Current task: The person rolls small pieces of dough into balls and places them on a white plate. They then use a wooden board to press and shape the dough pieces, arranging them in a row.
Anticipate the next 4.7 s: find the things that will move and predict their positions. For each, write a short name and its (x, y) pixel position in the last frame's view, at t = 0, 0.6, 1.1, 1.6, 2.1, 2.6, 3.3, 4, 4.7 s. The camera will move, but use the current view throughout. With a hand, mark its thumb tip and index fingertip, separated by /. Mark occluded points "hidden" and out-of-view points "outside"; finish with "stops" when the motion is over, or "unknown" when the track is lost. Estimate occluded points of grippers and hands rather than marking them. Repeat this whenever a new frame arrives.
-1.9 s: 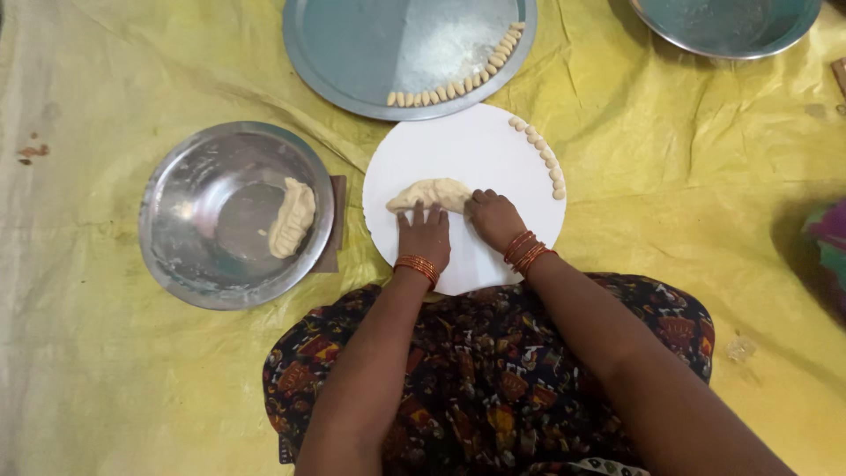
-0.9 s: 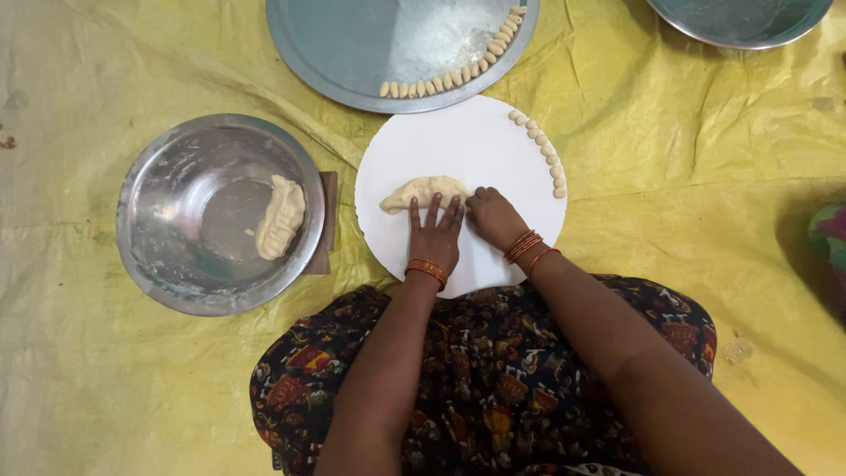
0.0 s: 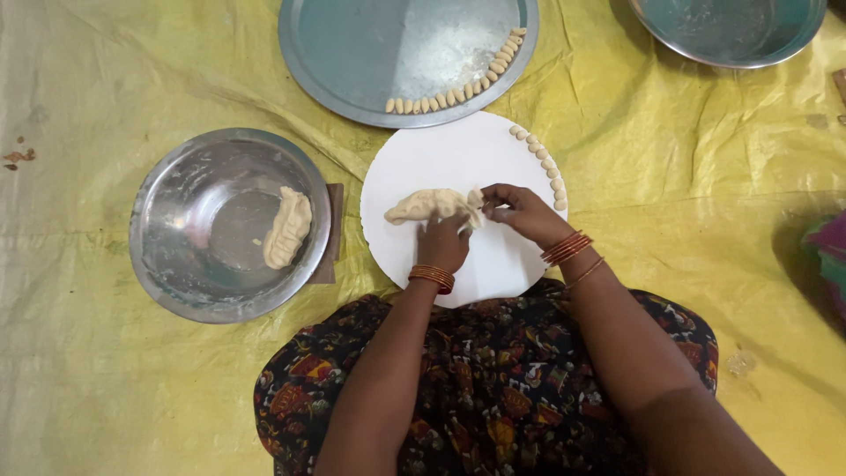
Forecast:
small dough ball: (475, 200) (466, 201) (467, 201) (466, 208) (465, 214) (465, 221) (475, 210) hidden hidden
left hand: (469, 231)/(468, 219) (467, 202)/(465, 201) (464, 204)/(466, 198) (451, 241)/(447, 237) (451, 266)/(447, 268) (468, 222)/(464, 219) (470, 211)/(462, 186) (398, 176)/(429, 157) (375, 195)/(414, 160)
right hand: (488, 212)/(481, 196) (488, 199)/(495, 192) (476, 207)/(485, 196) (471, 230)/(473, 221) (476, 238)/(480, 235) (478, 222)/(479, 218) (473, 219)/(472, 197) (448, 246)/(438, 217) (429, 265)/(435, 189)

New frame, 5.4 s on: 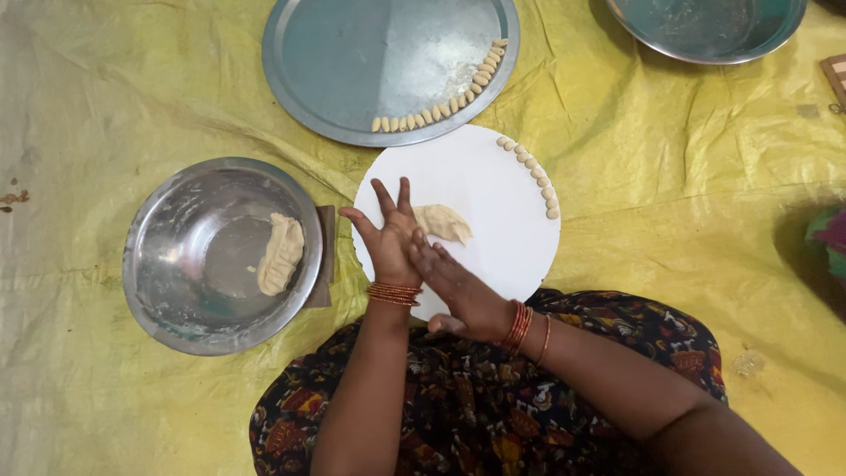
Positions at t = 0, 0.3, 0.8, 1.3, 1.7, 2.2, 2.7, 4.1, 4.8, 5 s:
left hand: (336, 208)/(385, 176) (352, 209)/(398, 168) (339, 205)/(390, 162) (339, 209)/(383, 163) (333, 202)/(390, 161) (346, 207)/(398, 167) (450, 212)/(456, 204) (454, 216)/(456, 212) (449, 215)/(449, 207) (438, 206)/(447, 195)
right hand: (430, 330)/(415, 244) (428, 313)/(420, 227) (437, 333)/(417, 243) (433, 330)/(414, 245) (426, 327)/(408, 246) (428, 265)/(413, 245) (461, 223)/(458, 206) (461, 223)/(463, 213) (479, 201)/(481, 190) (471, 213)/(475, 209)

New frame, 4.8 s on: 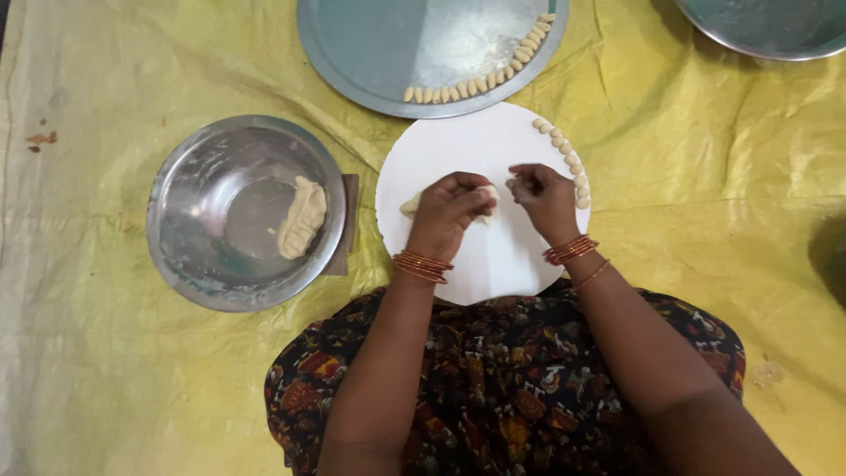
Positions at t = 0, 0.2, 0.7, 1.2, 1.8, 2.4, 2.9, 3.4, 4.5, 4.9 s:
small dough ball: (488, 194) (480, 185) (467, 192) (473, 204) hidden hidden hidden hidden (584, 205) (581, 207)
left hand: (481, 193)/(481, 185) (471, 183)/(481, 172) (469, 188)/(472, 176) (442, 167)/(458, 153) (391, 171)/(436, 140) (377, 173)/(426, 136) (372, 174)/(422, 135) (389, 173)/(440, 142) (351, 159)/(389, 134) (357, 156)/(394, 134)
right hand: (510, 182)/(514, 172) (499, 194)/(504, 191) (493, 219)/(484, 202) (481, 214)/(482, 198) (460, 271)/(457, 195) (467, 301)/(444, 221) (463, 284)/(448, 209) (460, 273)/(450, 201) (581, 219)/(584, 210) (581, 210)/(592, 194)

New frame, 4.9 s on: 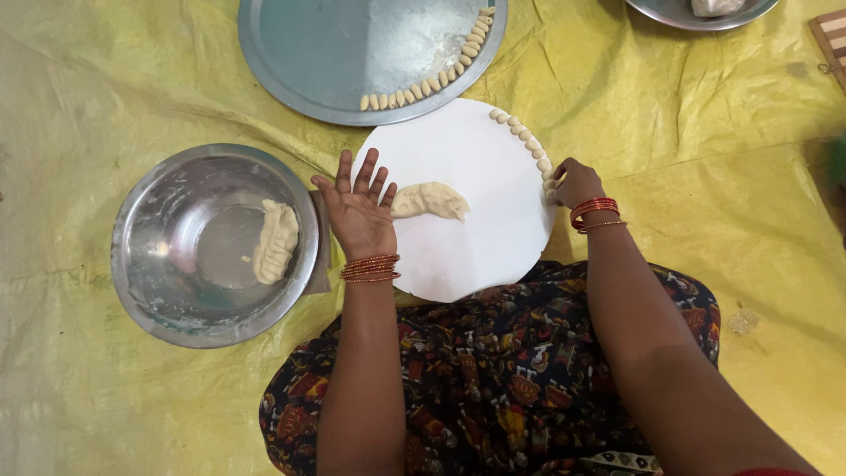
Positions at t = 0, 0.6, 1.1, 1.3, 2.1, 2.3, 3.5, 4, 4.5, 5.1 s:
small dough piece: hidden hidden hidden hidden hidden (454, 236) (467, 216) (469, 208) (457, 213) (463, 211)
left hand: (314, 178)/(350, 150) (324, 173)/(356, 151) (446, 189)/(433, 172) (463, 222)/(446, 190) (442, 235)/(455, 206) (465, 240)/(460, 218) (460, 208)/(462, 198) (461, 209)/(445, 185) (453, 209)/(449, 196) (469, 217)/(459, 195)
right hand: (551, 196)/(559, 179) (552, 194)/(550, 192) (458, 219)/(470, 201) (459, 221)/(466, 204) (464, 229)/(470, 230) (457, 234)/(451, 235) (472, 219)/(476, 206) (471, 211)/(474, 201) (470, 217)/(463, 205) (470, 210)/(472, 200)

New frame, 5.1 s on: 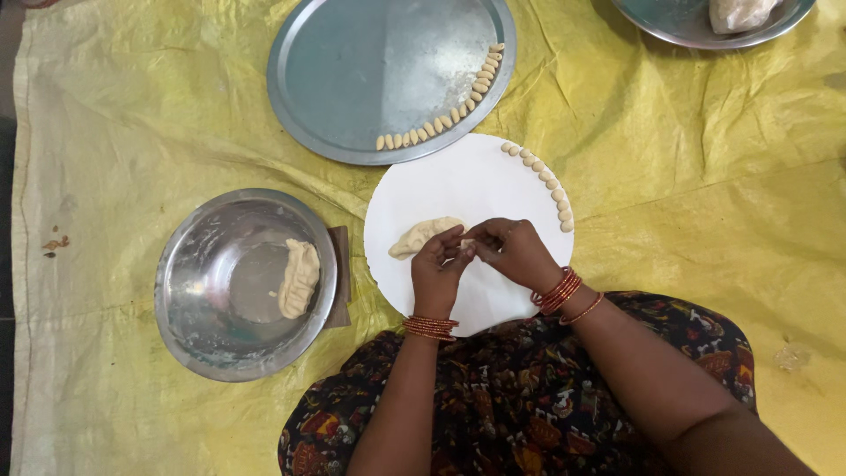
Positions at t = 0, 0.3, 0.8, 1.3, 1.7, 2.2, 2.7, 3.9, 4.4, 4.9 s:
small dough piece: (467, 246) (461, 248) (473, 247) (471, 249) (468, 252) (444, 267) hidden hidden hidden hidden
left hand: (472, 252)/(463, 229) (466, 249)/(460, 240) (476, 248)/(477, 238) (467, 244)/(470, 240) (465, 248)/(448, 217) (400, 239)/(420, 208) (366, 256)/(397, 211) (349, 258)/(386, 206) (336, 262)/(372, 211) (329, 258)/(365, 209)
right hand: (472, 246)/(474, 235) (470, 253)/(470, 240) (489, 221)/(490, 219) (472, 243)/(468, 222) (472, 257)/(468, 245) (451, 270)/(449, 259) (436, 339)/(423, 262) (444, 356)/(416, 273) (440, 351)/(412, 276) (431, 345)/(410, 274)

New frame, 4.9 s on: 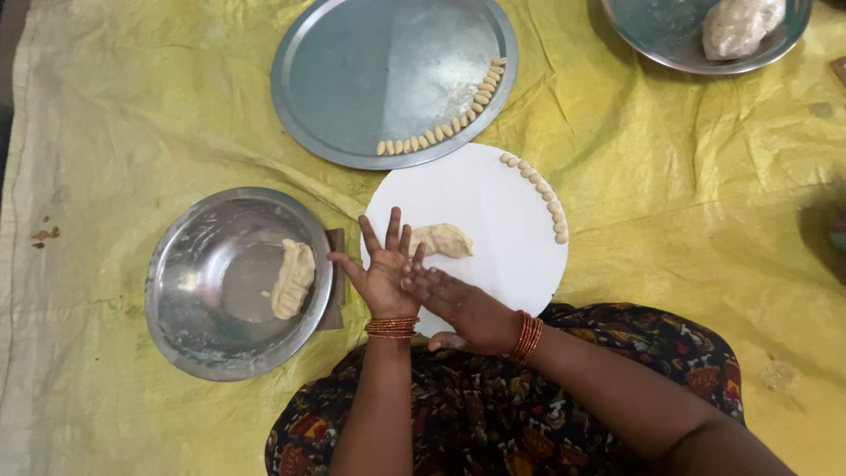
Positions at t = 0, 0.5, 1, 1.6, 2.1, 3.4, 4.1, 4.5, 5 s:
small dough piece: hidden hidden hidden hidden (411, 281) (452, 248) (450, 247) (453, 250) (457, 251)
left hand: (327, 259)/(364, 212) (344, 256)/(384, 212) (348, 250)/(392, 204) (337, 251)/(380, 204) (331, 249)/(379, 201) (440, 243)/(450, 243) (439, 245)/(448, 237) (445, 247)/(450, 241) (445, 252)/(427, 229)
right hand: (426, 351)/(407, 278) (421, 338)/(411, 260) (420, 329)/(409, 247) (427, 365)/(398, 278) (422, 296)/(404, 272) (457, 249)/(454, 240) (460, 244)/(459, 239) (452, 249)/(457, 243) (452, 256)/(452, 245)

